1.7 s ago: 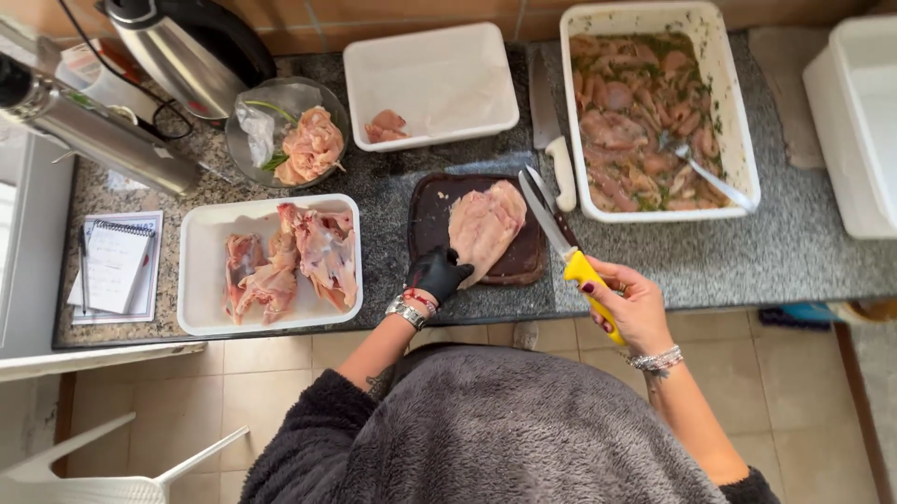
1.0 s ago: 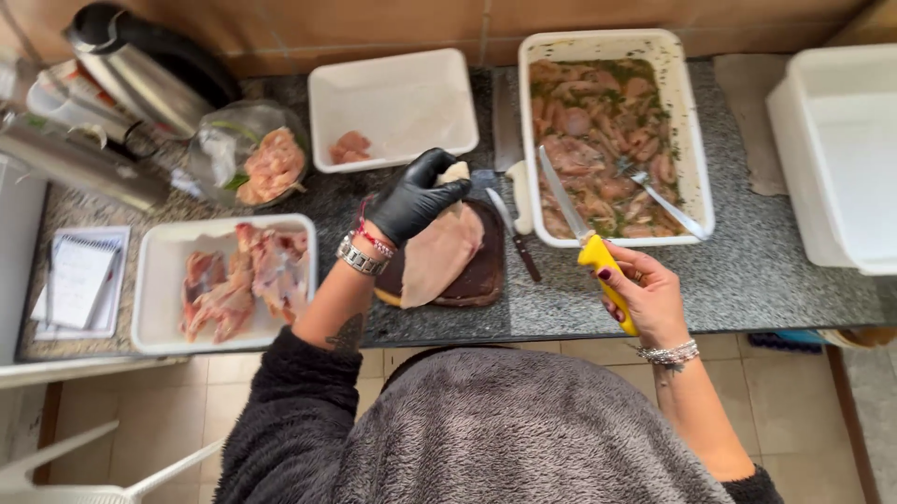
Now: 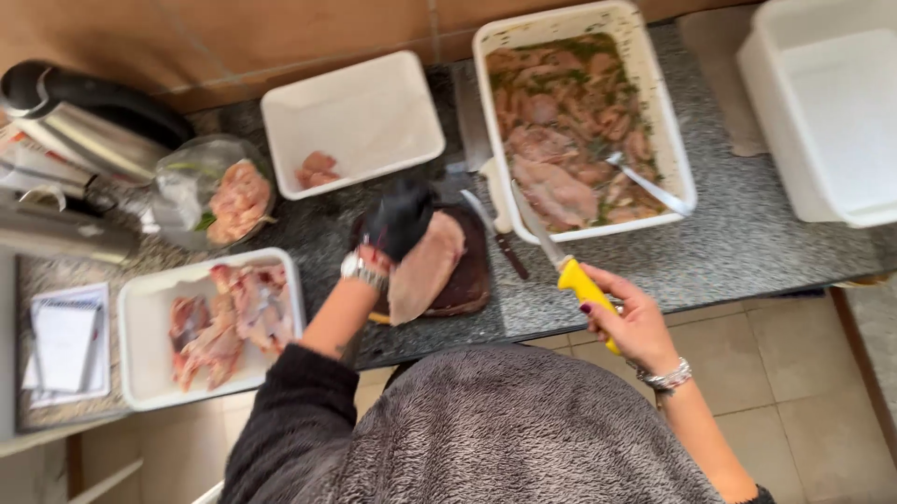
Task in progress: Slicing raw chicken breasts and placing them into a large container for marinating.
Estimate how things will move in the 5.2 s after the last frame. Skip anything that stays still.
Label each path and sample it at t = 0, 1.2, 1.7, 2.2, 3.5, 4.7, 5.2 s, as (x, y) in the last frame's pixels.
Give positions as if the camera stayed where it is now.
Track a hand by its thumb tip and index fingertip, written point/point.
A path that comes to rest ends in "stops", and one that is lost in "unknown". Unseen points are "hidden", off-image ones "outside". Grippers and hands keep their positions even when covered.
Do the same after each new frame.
yellow-handled knife: (566, 267) (451, 237) (452, 238) (457, 248) (445, 284) (428, 316) (422, 336)
raw chicken breast: (428, 266) (431, 252) stops
left hand: (437, 204)/(439, 186) (446, 281)/(436, 232) (443, 274)/(438, 228) (442, 277)/(439, 231) (444, 271)/(441, 229) stops
right hand: (589, 304)/(592, 267) (478, 257)/(471, 238) (480, 258)/(471, 239) (483, 266)/(475, 247) (467, 298)/(463, 280) (445, 337)/(447, 321) (437, 352)/(439, 337)

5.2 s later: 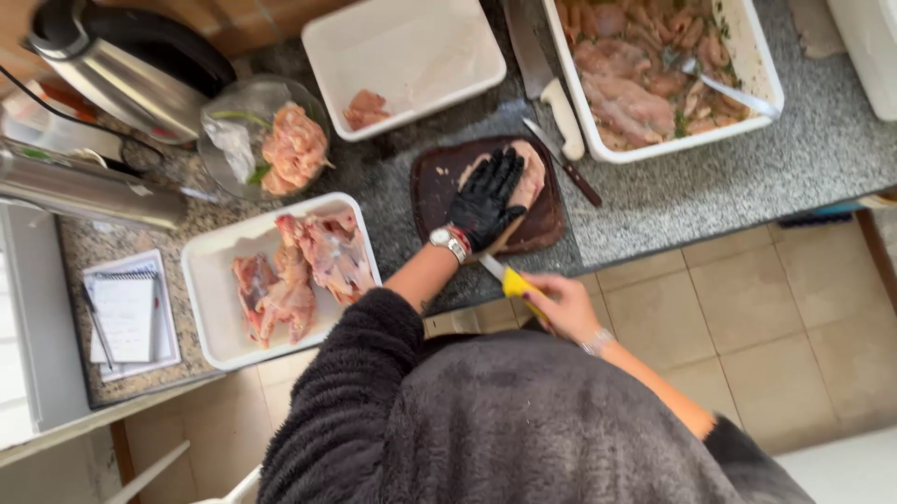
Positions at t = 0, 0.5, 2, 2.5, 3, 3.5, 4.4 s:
yellow-handled knife: (507, 277) (515, 316) (715, 187) (807, 152) (679, 176) (607, 193) (572, 175)
thin raw chicken slice: hidden hidden (584, 114) (672, 34) (642, 32) stops
left hand: (524, 207)/(522, 159) (523, 209)/(519, 161) (605, 114)/(601, 78) (658, 15)/outside (542, 134)/(530, 103) (537, 212)/(534, 170) (534, 208)/(529, 160)
right hand: (526, 292)/(524, 277) (543, 333)/(536, 316) (742, 217)/(741, 192) (831, 192)/(828, 164) (714, 197)/(710, 173) (628, 219)/(627, 197) (598, 192)/(592, 172)

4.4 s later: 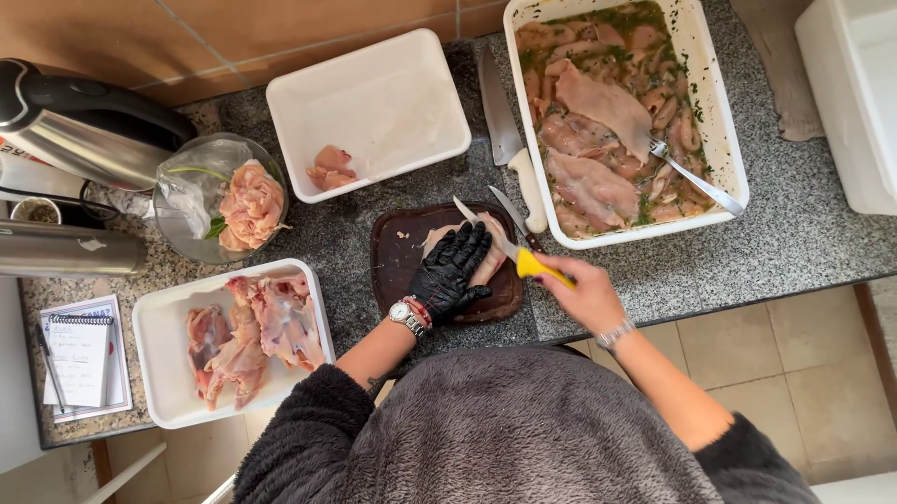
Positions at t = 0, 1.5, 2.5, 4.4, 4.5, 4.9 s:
yellow-handled knife: (519, 256) (500, 284) (490, 324) (571, 344) (564, 346) (489, 311)
thin raw chicken slice: hidden hidden hidden (487, 258) (460, 250) (429, 255)
raw chicken breast: (472, 251) (475, 248) (477, 244) (492, 264) stops
left hand: (492, 272)/(488, 224) (489, 276)/(489, 229) (493, 269)/(493, 227) (450, 233)/(458, 231) (438, 230)/(435, 222) (424, 216)/(398, 206)
right hand: (543, 276)/(537, 255) (520, 301)/(517, 283) (507, 344)/(510, 326) (592, 372)/(595, 346) (586, 373)/(587, 346) (511, 337)/(507, 313)

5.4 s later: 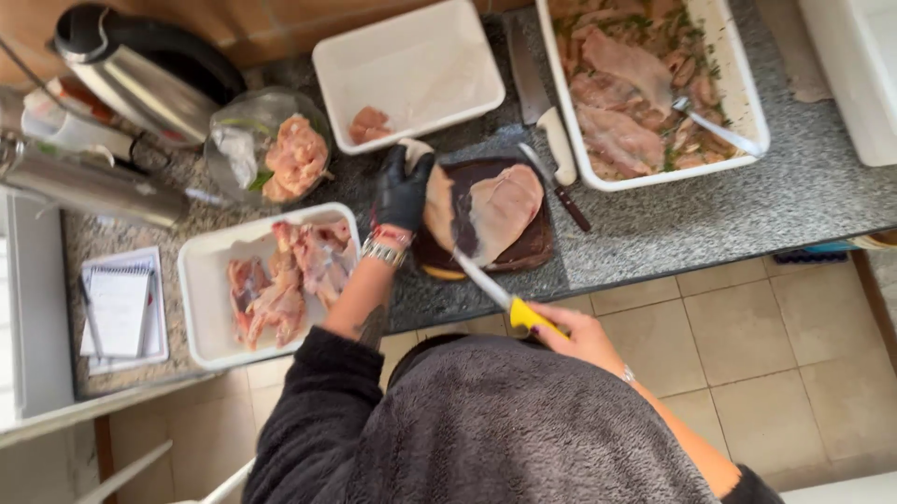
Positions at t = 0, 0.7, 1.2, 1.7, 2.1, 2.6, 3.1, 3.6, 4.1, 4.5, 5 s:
yellow-handled knife: (512, 305) (672, 228) (771, 165) (726, 163) (644, 196) (599, 209) (588, 202) (563, 175) (552, 184) (542, 194) (535, 228)
thin raw chicken slice: (437, 199) (601, 93) (685, 18) (643, 11) stops
raw chicken breast: (505, 211) (505, 211) (505, 211) (505, 211) (535, 203) (525, 191) (519, 190) (522, 187) stops
left hand: (436, 157)/(414, 147) (604, 85)/(600, 50) outside (583, 36)/(588, 7) (545, 178)/(554, 172) (539, 203)/(534, 159) (539, 210)/(540, 166) (545, 208)/(544, 161) (541, 209)/(541, 163) (541, 208)/(543, 164) (538, 202)/(542, 163)
right hand: (537, 331)/(528, 304) (699, 267)/(694, 236) (797, 202)/(792, 172) (758, 194)/(742, 167) (677, 224)/(675, 199) (612, 242)/(617, 218) (603, 229)/(606, 205) (582, 200)/(581, 179) (571, 210)/(570, 186) (557, 220)/(558, 197) (548, 250)/(550, 227)

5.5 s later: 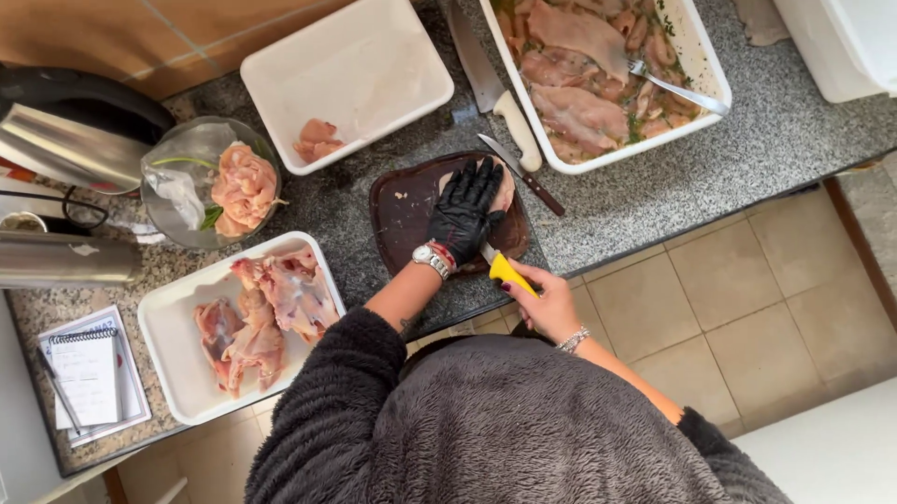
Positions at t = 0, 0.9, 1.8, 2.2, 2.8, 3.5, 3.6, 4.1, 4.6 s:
yellow-handled knife: (495, 259) (577, 298) (490, 261) (514, 315) (589, 279) (620, 233) (615, 226) (627, 219) (627, 219)
metal fork: (678, 90) (678, 90) (678, 90) (678, 90) (678, 90) (678, 90) (678, 90) (692, 104) (742, 47)
thin raw chicken slice: hidden hidden (433, 219) (407, 208) (498, 126) (540, 112) (538, 120) (591, 131) (633, 126)
raw chicken breast: (481, 192) (488, 189) (498, 213) stops
left hand: (503, 210)/(500, 169) (505, 201)/(486, 183) (427, 186)/(394, 182) (401, 181)/(367, 172) (495, 113)/(469, 93) (534, 101)/(514, 94) (534, 111)/(514, 103) (598, 124)/(574, 110) (635, 123)/(620, 118)
right hand: (509, 286)/(512, 261) (598, 327)/(601, 299) (510, 290)/(503, 263) (537, 344)/(530, 316) (626, 308)/(620, 277) (649, 250)/(648, 225) (644, 244)/(647, 217) (724, 113)/(718, 106) (821, 54)/(796, 55)

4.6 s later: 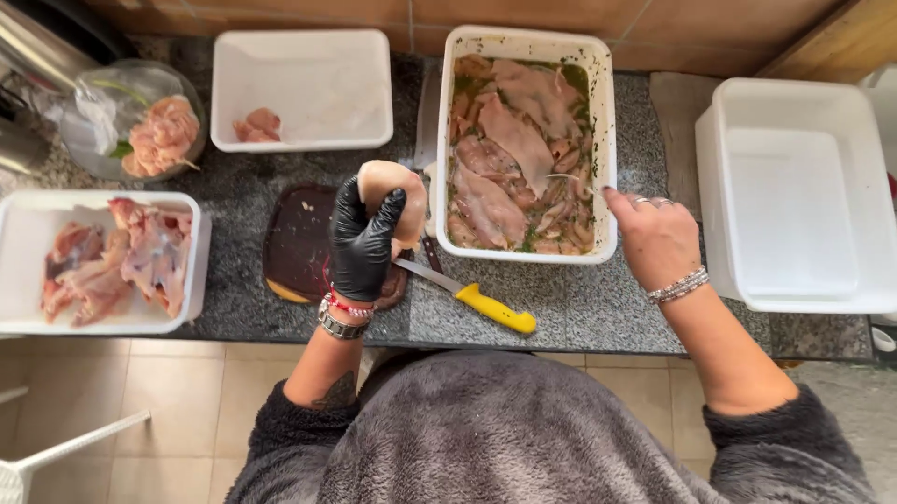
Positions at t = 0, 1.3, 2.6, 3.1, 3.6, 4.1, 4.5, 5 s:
metal fork: (590, 183) (576, 210) (552, 93) (551, 95) (550, 97) (549, 99) (547, 116) (544, 136)
thin raw chicken slice: (537, 95) (537, 95) (524, 86) (528, 76) (511, 80) (505, 72) hidden hidden
thin raw chicken slice: (399, 196) (366, 186) (346, 154) (349, 145) (369, 142) (369, 141) (365, 143) (385, 143)
left hand: (403, 195)/(387, 185) (386, 183)/(368, 170) (362, 154)/(343, 144) (366, 144)/(347, 130) (383, 144)/(369, 129) (385, 138)/(370, 124) (374, 146)/(360, 131) (401, 145)/(386, 128)
right hand: (625, 211)/(609, 204) (585, 212)/(583, 216) (558, 103)/(554, 99) (510, 108)/(507, 107) (535, 158)/(534, 168) (569, 93)/(559, 95) (569, 140)/(573, 150) (546, 136)/(541, 134)

